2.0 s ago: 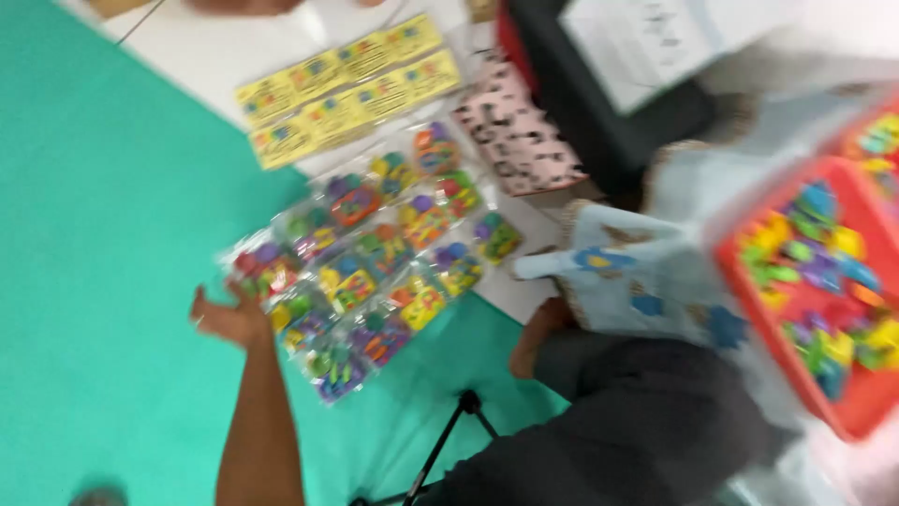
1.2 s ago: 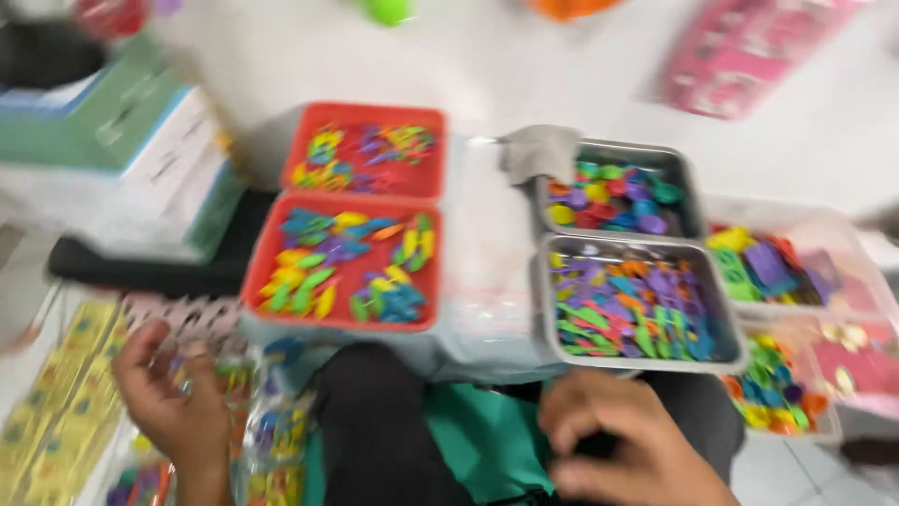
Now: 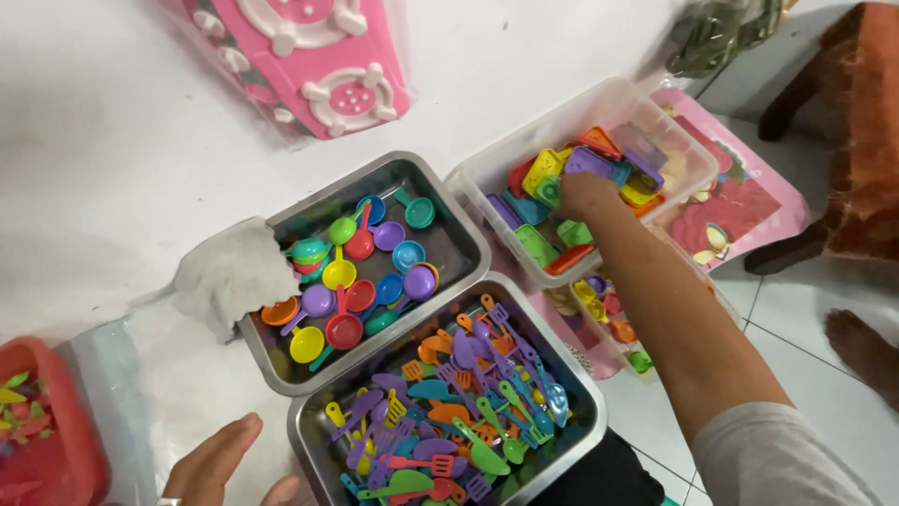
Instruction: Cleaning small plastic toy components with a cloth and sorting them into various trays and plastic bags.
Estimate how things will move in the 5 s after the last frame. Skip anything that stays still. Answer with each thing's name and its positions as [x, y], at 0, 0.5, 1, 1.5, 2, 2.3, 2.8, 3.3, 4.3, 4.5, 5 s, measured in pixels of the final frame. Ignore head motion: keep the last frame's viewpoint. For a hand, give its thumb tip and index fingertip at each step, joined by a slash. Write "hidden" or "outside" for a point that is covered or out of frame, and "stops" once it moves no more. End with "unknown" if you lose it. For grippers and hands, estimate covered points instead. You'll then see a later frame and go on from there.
green toy stove: [552, 190] [618, 171] outside outside outside outside outside outside outside outside outside
grey cleaning cloth: [232, 278] [232, 278] [232, 278] [334, 231] [305, 345] [256, 406] [260, 425] [267, 398] [275, 445] [330, 438] [296, 420]
left hand: [292, 484]/[252, 430] [355, 415]/[331, 366] [196, 409]/[178, 355] [178, 413]/[185, 362] [138, 415]/[219, 342] [127, 457]/[205, 353] [126, 454]/[224, 349] [182, 456]/[274, 357] [157, 494]/[220, 369] [174, 464]/[239, 357] [137, 468]/[240, 352]
right hand: [557, 214]/[567, 191] [632, 185]/[655, 176] [293, 326]/[294, 295] [348, 201]/[367, 194] [288, 331]/[291, 298] [266, 496]/[227, 454] outside/[226, 492] [305, 471]/[236, 443] [318, 493]/[261, 474] [345, 379]/[316, 366] [327, 472]/[271, 455]

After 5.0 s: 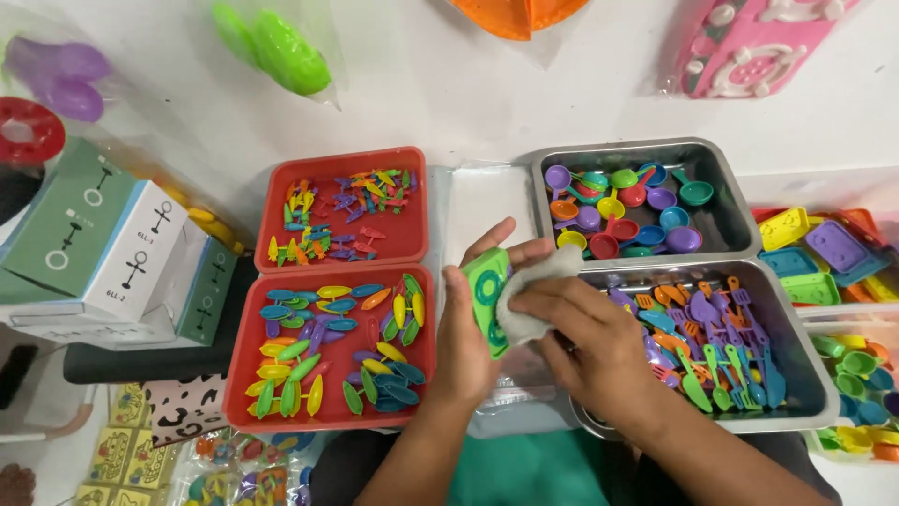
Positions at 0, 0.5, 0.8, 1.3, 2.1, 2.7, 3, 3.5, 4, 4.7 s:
green toy stove: [490, 301] [526, 334] [523, 325] [459, 288] [529, 303] [468, 281] [485, 289] [469, 284] [464, 312] [494, 297]
grey cleaning cloth: [537, 288] [564, 266] [546, 259] [510, 308] [560, 284] [503, 306] [516, 289] [499, 335] [513, 371] [528, 317]
left hand: [442, 266]/[507, 218] [497, 274]/[546, 275] [489, 281]/[539, 276] [401, 256]/[459, 225] [548, 294]/[560, 255] [424, 248]/[471, 216] [444, 260]/[502, 227] [413, 259]/[468, 222] [432, 347]/[485, 255] [457, 288]/[506, 235]
right hand: [543, 343]/[515, 306] [562, 319]/[540, 282] [567, 305]/[534, 276] [520, 370]/[489, 340] [565, 276]/[547, 273] [519, 364]/[487, 325] [534, 334]/[509, 298] [517, 359]/[497, 329] [515, 365]/[503, 360] [537, 330]/[521, 302]

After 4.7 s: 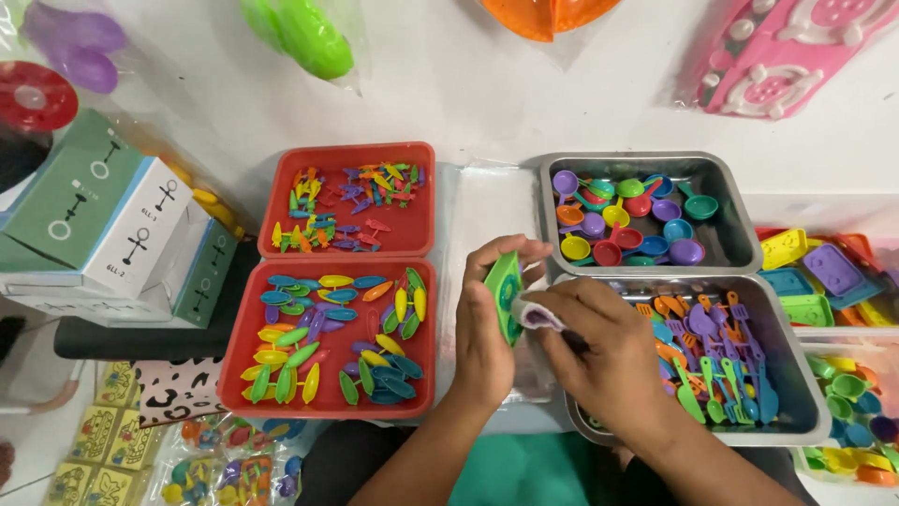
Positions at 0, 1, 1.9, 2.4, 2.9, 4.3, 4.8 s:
green toy stove: [506, 297] [525, 301] [527, 325] [511, 310] [494, 295] [475, 291] [519, 347]
grey cleaning cloth: [538, 318] [582, 305] [561, 290] [550, 272] [529, 273] [516, 285] [537, 274]
left hand: [471, 284]/[520, 236] [499, 273]/[536, 231] [512, 278]/[552, 251] [537, 284]/[524, 341] [449, 250]/[510, 231] [413, 252]/[497, 203] [479, 270]/[540, 269]
right hand: [544, 332]/[529, 304] [603, 284]/[598, 267] [548, 319]/[544, 293] [552, 289]/[540, 287] [552, 328]/[516, 287] [530, 351]/[500, 302] [539, 337]/[511, 294]

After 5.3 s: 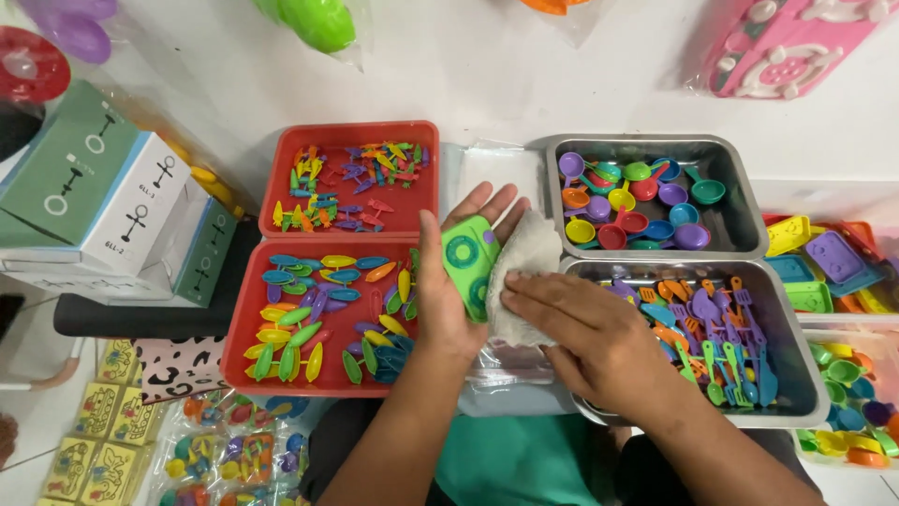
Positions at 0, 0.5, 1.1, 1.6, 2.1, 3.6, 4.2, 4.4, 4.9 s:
green toy stove: [472, 267] [505, 252] [538, 311] [506, 283] [454, 258] [568, 276] [541, 236] [532, 240] [554, 255]
grey cleaning cloth: [524, 273] [545, 257] [560, 255] [541, 261] [491, 294] [624, 267] [576, 260] [563, 271] [586, 269]
left hand: [425, 216]/[489, 184] [466, 227]/[538, 188] [502, 235]/[551, 230] [489, 226]/[524, 199] [388, 235]/[454, 207] [542, 248]/[576, 261] [502, 240]/[531, 242] [511, 239]/[532, 236] [521, 252]/[564, 240]
right hand: [554, 343]/[508, 293] [547, 330]/[514, 260] [571, 284]/[553, 256] [548, 299]/[527, 274] [506, 361]/[481, 317] [626, 290]/[620, 236] [565, 292]/[554, 258] [555, 293]/[550, 257] [580, 275]/[565, 249]

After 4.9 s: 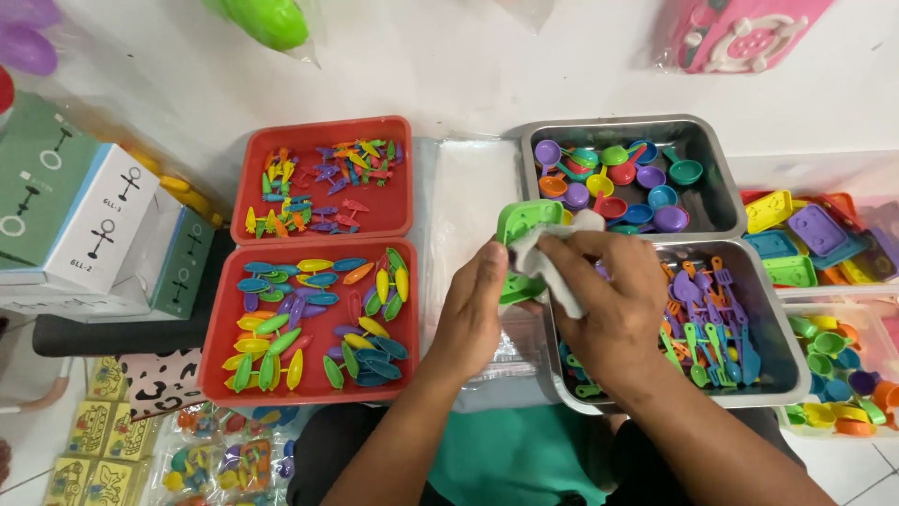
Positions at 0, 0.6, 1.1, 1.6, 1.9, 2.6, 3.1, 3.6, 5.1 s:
green toy stove: [524, 249] [520, 252] [514, 242] [522, 243] [503, 246] [502, 241] [517, 281] [527, 284] [506, 268]
grey cleaning cloth: [555, 260] [551, 258] [539, 275] [547, 272] [573, 259] [606, 239] [560, 279] [558, 272] [548, 283]
left hand: [489, 249]/[535, 233] [487, 253]/[541, 262] [475, 248]/[521, 259] [489, 262]/[529, 246] [470, 244]/[519, 226] [484, 245]/[509, 201] [493, 255]/[540, 248] [511, 264]/[548, 232] [485, 252]/[521, 219]
right hand: [550, 267]/[533, 242] [546, 268]/[530, 250] [520, 282]/[500, 269] [528, 271]/[516, 261] [581, 249]/[570, 234] [599, 226]/[597, 219] [555, 285]/[543, 263] [556, 279]/[535, 248] [544, 290]/[526, 256]

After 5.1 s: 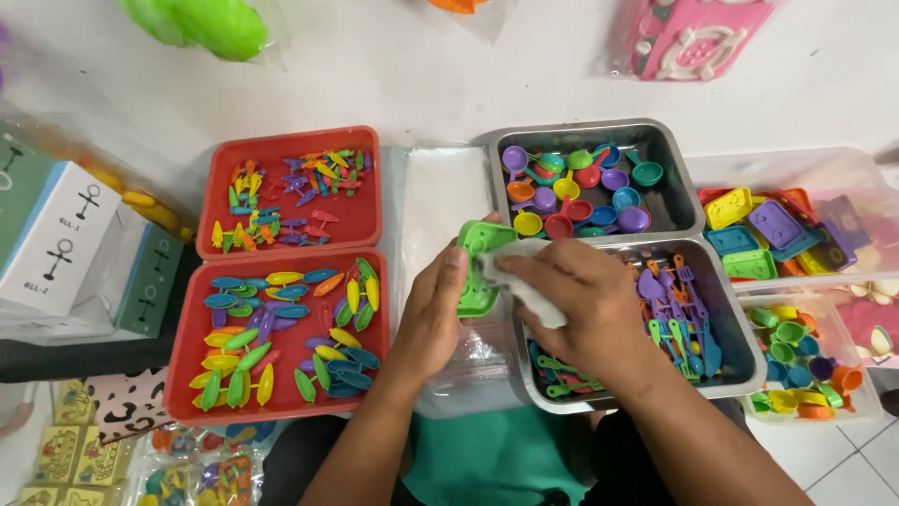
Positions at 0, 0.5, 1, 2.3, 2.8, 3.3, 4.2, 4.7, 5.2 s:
green toy stove: [480, 268] [478, 258] [496, 260] [493, 263] [475, 263] [473, 257] [475, 271] [493, 281] [491, 285]
grey cleaning cloth: [523, 282] [513, 293] [510, 310] [503, 316] [506, 331] [502, 350] [515, 290] [540, 269] [520, 280]
left hand: [459, 253]/[495, 221] [455, 250]/[494, 214] [469, 256]/[504, 220] [458, 260]/[492, 223] [428, 265]/[483, 217] [441, 277]/[474, 208] [446, 250]/[496, 260] [461, 259]/[488, 281] [478, 293]/[479, 277]
right hand: [519, 290]/[500, 256] [515, 293]/[493, 264] [509, 304]/[486, 280] [495, 302]/[479, 291] [494, 328]/[475, 316] [489, 306]/[478, 301] [520, 291]/[493, 274] [532, 278]/[514, 253] [520, 306]/[502, 258]

